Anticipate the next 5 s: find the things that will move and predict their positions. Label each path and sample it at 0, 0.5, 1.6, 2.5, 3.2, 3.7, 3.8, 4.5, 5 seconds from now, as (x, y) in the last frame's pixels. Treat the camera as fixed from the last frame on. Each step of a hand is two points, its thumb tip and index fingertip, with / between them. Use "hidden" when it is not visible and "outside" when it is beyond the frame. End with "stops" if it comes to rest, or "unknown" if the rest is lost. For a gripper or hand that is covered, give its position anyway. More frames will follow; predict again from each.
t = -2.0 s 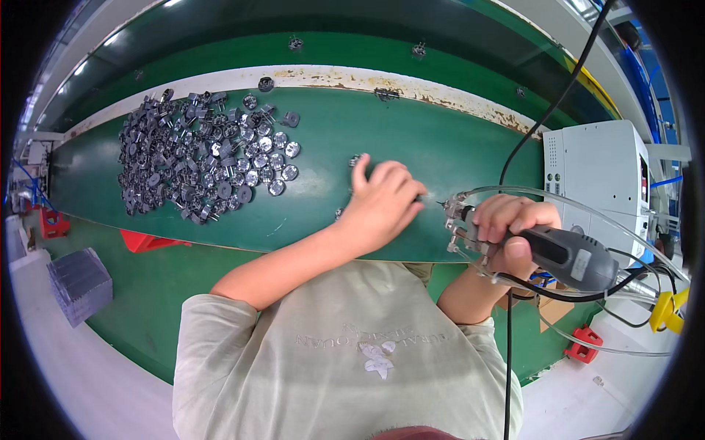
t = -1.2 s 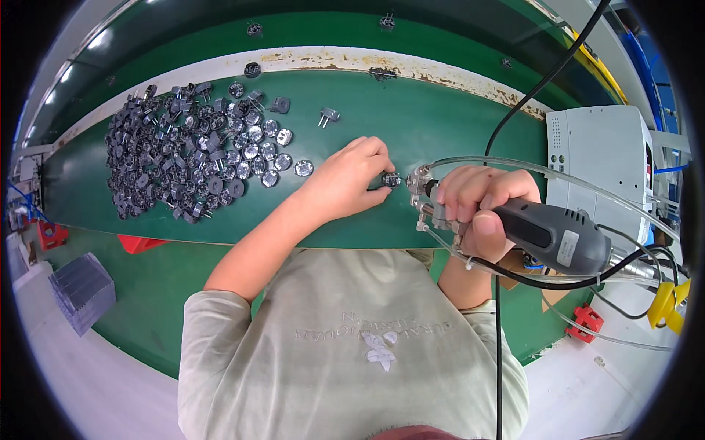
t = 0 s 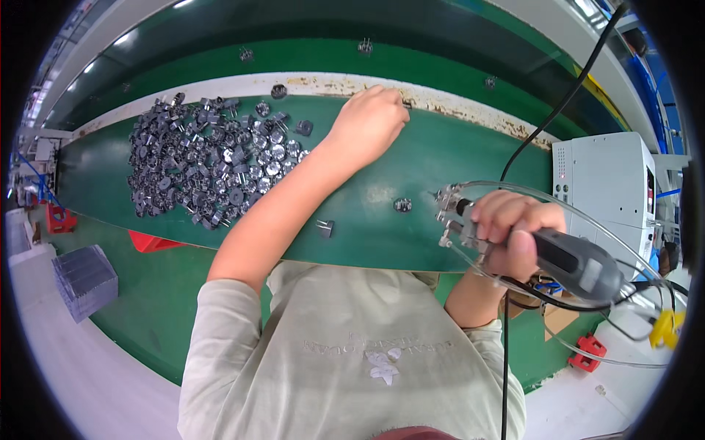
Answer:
grey soldering gun with wire feeder: (562, 256) (548, 259) (535, 245) (541, 275) (521, 257) (507, 261) (493, 262) (536, 263) (549, 257)
small grey plug with circuit board: (403, 205) (403, 205) (399, 203) (395, 206) (394, 203) (392, 203) (394, 205) (346, 45) (274, 58)
small grey plug with circuit board: (490, 82) (490, 82) (490, 82) (490, 82) (490, 82) (490, 82) (490, 82) (490, 82) (397, 202)
small grey plug with circuit board: (365, 46) (348, 49) (319, 165) stops
left hand: (398, 130)/(399, 124) (347, 54)/(348, 45) (393, 214)/(400, 195) (394, 213)/(402, 196) (393, 212)/(402, 198) (391, 210)/(400, 196) (392, 215)/(401, 201) (346, 53)/(349, 35) (396, 214)/(407, 187)
right hand: (511, 238)/(524, 231) (474, 242)/(507, 229) (480, 239)/(489, 221) (492, 276)/(499, 247) (464, 260)/(477, 234) (413, 243)/(441, 234) (405, 247)/(429, 235) (467, 256)/(489, 239) (500, 256)/(506, 232)

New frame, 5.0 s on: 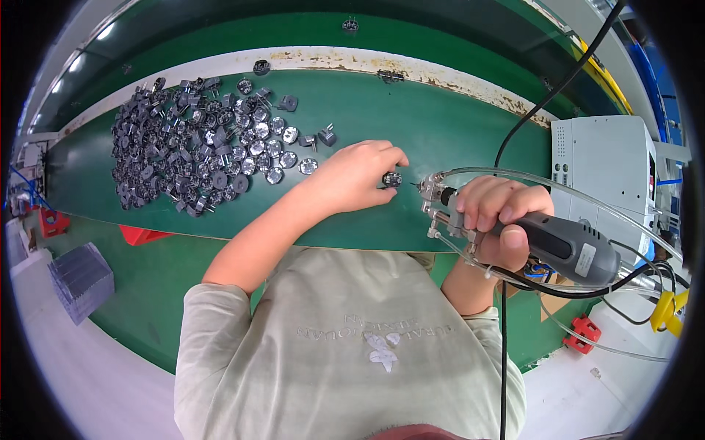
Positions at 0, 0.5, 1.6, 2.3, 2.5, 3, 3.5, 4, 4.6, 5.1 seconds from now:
grey soldering gun with wire feeder: (556, 242) (540, 231) (553, 267) (554, 266) (560, 256) (544, 240) (538, 239) (525, 229) (539, 250) (531, 248)
left hand: (389, 191)/(401, 163) (385, 193)/(391, 173) (395, 192)/(397, 182) (394, 84)/(391, 62) (401, 96)/(396, 72) (384, 197)/(394, 171) (384, 193)/(390, 175) stops
right hand: (505, 239)/(510, 212) (484, 227)/(486, 201) (505, 286)/(512, 236) (498, 264)/(512, 228) (504, 248)/(513, 224) (490, 235)/(491, 209) (482, 236)/(486, 211) (425, 205)/(456, 202) (476, 242)/(481, 216) (472, 248)/(476, 222)

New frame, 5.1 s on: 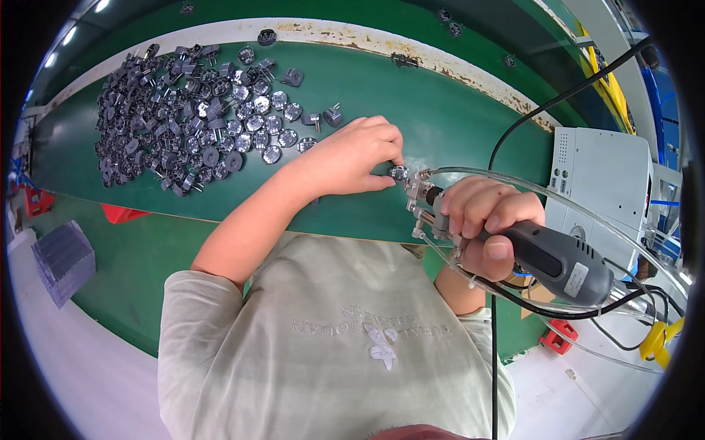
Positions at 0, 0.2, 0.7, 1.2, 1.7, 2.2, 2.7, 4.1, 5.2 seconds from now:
grey soldering gun with wire feeder: (549, 256) (548, 254) (549, 254) (543, 256) (581, 265) (564, 185) (571, 215) (571, 226) (562, 214)
small grey plug with circuit board: (399, 173) (397, 172) (397, 171) (394, 173) (420, 179) outside stops
small grey plug with circuit board: (510, 60) (510, 60) (510, 60) (510, 60) (510, 60) (510, 60) (473, 5) (409, 151) (400, 151)
left hand: (389, 183)/(395, 166) (390, 182)/(396, 165) (389, 182)/(396, 165) (388, 184)/(394, 166) (381, 164)/(388, 149) (378, 24)/outside (438, 30)/(431, 21) (381, 160)/(392, 139) (386, 164)/(392, 146)
right hand: (493, 251)/(494, 223) (493, 250)/(496, 222) (487, 257)/(497, 218) (474, 247)/(481, 223) (507, 262)/(528, 223) (493, 176)/(522, 170) (510, 176)/(540, 182) (494, 195)/(526, 189) (483, 187)/(511, 176)

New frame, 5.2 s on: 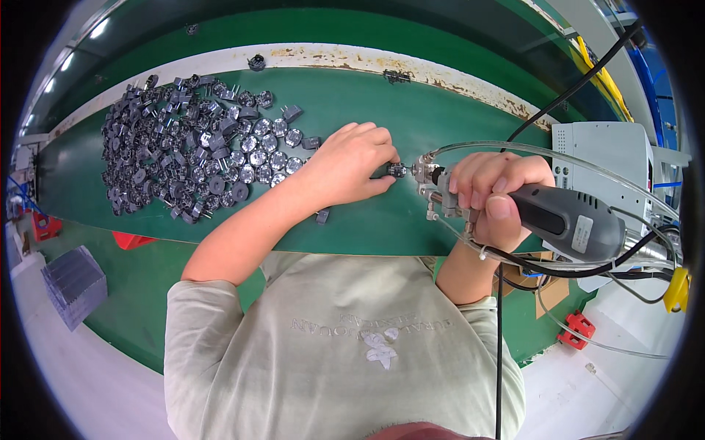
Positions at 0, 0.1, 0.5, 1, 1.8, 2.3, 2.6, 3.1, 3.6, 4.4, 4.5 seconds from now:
grey soldering gun with wire feeder: (556, 217) (553, 217) (573, 251) (579, 270) (559, 226) (531, 209) (587, 265) (554, 232) (553, 230) (579, 267) (571, 244)
small grey plug with circuit board: (397, 169) (395, 170) hidden hidden (402, 168) (401, 173) (399, 173) (397, 172) (398, 171) (363, 43) (334, 30)
left hand: (387, 180)/(391, 162) (387, 180)/(391, 162) (392, 183)/(399, 173) (393, 183)/(393, 177) (388, 182)/(391, 165) (390, 181)/(392, 164) (388, 182)/(394, 161) (385, 180)/(394, 165) (386, 181)/(394, 165) (349, 56)/(346, 43) (330, 37)/(326, 25)
right hand: (477, 199)/(505, 185) (472, 202)/(500, 184) (519, 258)/(523, 214) (496, 269)/(527, 230) (489, 213)/(510, 190) (450, 189)/(479, 186) (508, 245)/(535, 222) (492, 219)/(500, 200) (470, 222)/(495, 203) (523, 259)/(537, 224) (509, 238)/(526, 209)

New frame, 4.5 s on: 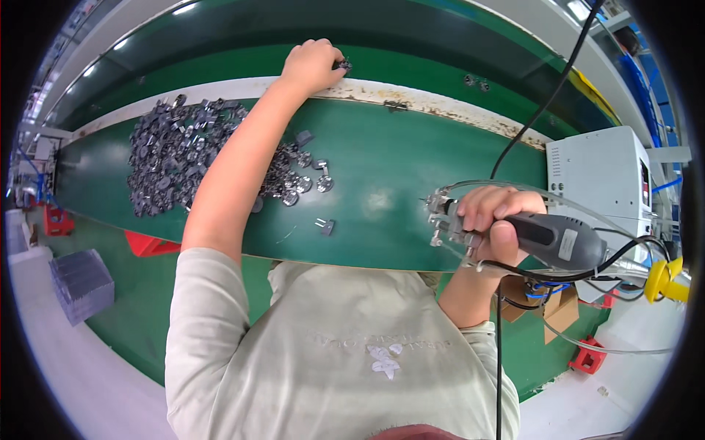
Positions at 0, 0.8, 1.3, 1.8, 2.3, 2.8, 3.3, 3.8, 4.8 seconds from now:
grey soldering gun with wire feeder: (549, 236) (548, 237) (546, 247) (539, 237) (533, 230) (513, 216) (536, 230) (527, 229) (555, 250)
small grey plug with circuit board: (344, 66) (199, 64) stops
small grey plug with circuit board: (322, 166) (393, 195) (405, 195) (405, 195) (399, 193) (399, 195) (398, 198) (398, 196) (396, 190)
left hand: (342, 72)/(339, 61) (389, 190)/(396, 184) (388, 209)/(392, 190) (394, 212)/(402, 189) (393, 209)/(398, 191) (392, 208)/(398, 193) (393, 209)/(402, 194) (394, 209)/(402, 194) (391, 193)/(399, 180)
right hand: (486, 234)/(505, 210) (493, 239)/(507, 211) (485, 244)/(502, 222) (476, 232)/(495, 212) (465, 227)/(487, 207) (434, 200)/(457, 197) (466, 236)/(485, 214) (466, 228)/(477, 210) (477, 253)/(495, 230)

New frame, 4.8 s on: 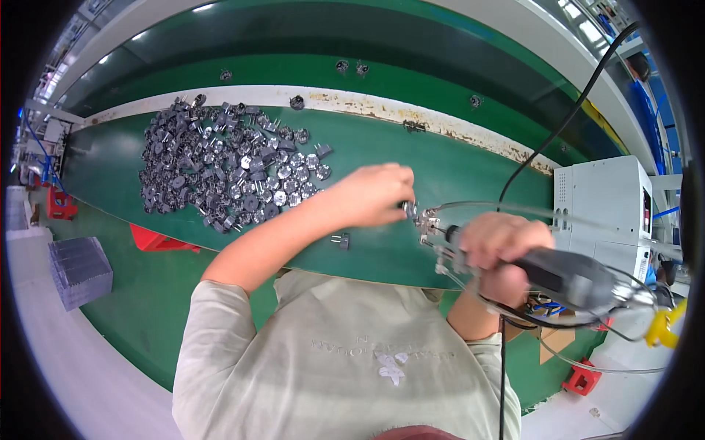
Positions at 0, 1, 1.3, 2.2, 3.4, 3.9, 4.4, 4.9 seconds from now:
grey soldering gun with wire feeder: (556, 274) (550, 266) (557, 283) (549, 270) (525, 242) (542, 265) (533, 260) (506, 273)
small grey plug with circuit board: (409, 209) (370, 67) stops
small grey plug with circuit board: (476, 101) (457, 83) (449, 137) (431, 205) (418, 213) (411, 212) stops
left hand: (401, 210)/(409, 197) (449, 100)/(446, 84) (424, 144)/(424, 131) (402, 222)/(410, 202) (404, 225)/(411, 211) stops
right hand: (486, 276)/(503, 253) (492, 260)/(515, 241) (503, 277)/(520, 255) (500, 258)/(508, 241) (454, 231)/(482, 224) (494, 259)/(499, 243) (481, 257)/(490, 239) (424, 250)/(449, 241)

